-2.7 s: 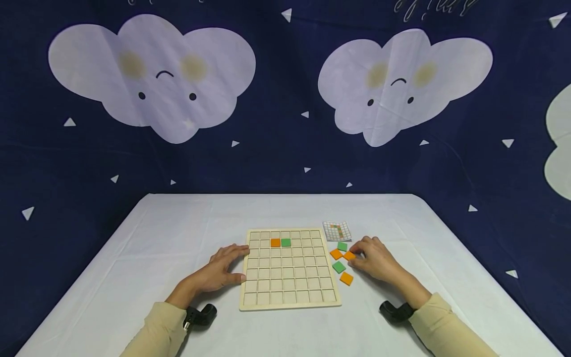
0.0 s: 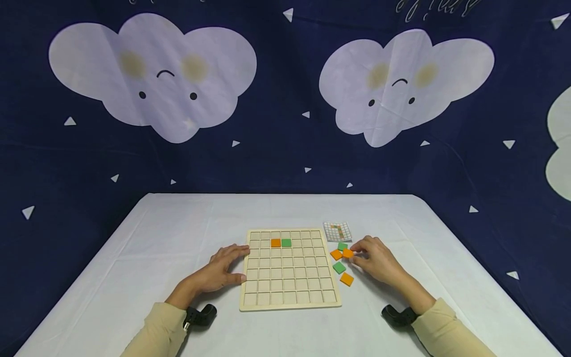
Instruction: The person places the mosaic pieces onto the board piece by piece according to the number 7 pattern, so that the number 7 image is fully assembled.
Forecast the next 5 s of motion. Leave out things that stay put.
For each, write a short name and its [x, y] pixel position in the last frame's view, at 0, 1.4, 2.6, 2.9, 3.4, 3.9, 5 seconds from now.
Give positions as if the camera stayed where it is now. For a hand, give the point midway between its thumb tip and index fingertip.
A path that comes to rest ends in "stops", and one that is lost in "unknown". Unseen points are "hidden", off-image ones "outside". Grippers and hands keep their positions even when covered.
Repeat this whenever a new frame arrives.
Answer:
orange square mosaic tile: [348, 254] [335, 252] [320, 251] [318, 250] [313, 250] [308, 250] [303, 248]
right hand: [352, 256] [339, 255] [324, 254] [322, 254] [317, 253] [313, 252] [307, 250]

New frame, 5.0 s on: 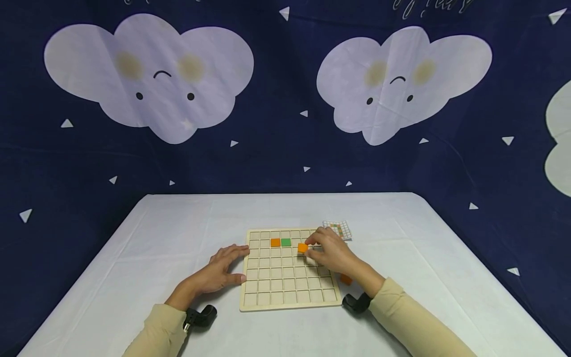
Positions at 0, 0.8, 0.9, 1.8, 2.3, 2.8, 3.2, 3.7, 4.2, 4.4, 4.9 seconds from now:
orange square mosaic tile: [302, 248] [299, 242] stops
right hand: [307, 250] [304, 244] [303, 244] stops

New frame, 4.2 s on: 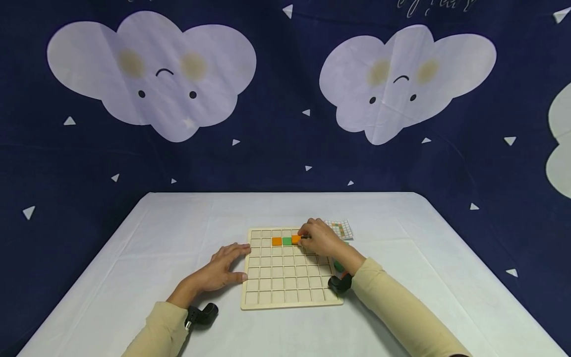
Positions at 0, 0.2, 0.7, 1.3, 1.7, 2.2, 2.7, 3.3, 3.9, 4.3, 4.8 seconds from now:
right hand: [299, 240] [299, 241] [300, 241] [300, 242] [300, 242] [300, 242] [300, 240] [304, 238] [311, 243] [315, 245] [320, 248]

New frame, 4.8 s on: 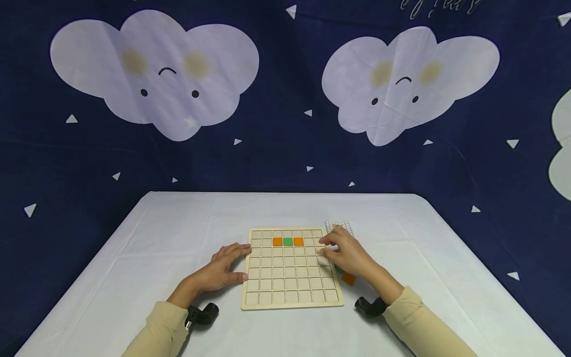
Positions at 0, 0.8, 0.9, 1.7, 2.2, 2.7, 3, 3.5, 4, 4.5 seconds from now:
right hand: [321, 249] [328, 251] [330, 251] [336, 253] [341, 253] [346, 253] [347, 253] [346, 257] [347, 251] [349, 248]

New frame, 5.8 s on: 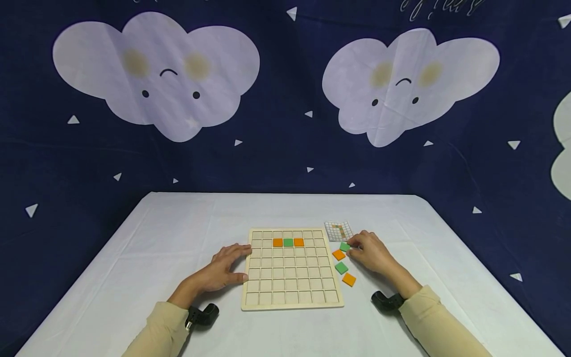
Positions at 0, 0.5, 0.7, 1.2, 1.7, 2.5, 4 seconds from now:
green square mosaic tile: [344, 246] [345, 246] [344, 245] [342, 245] [340, 244] [338, 244] [330, 248]
right hand: [350, 249] [350, 248] [349, 247] [346, 246] [345, 247] [343, 247] [334, 251]

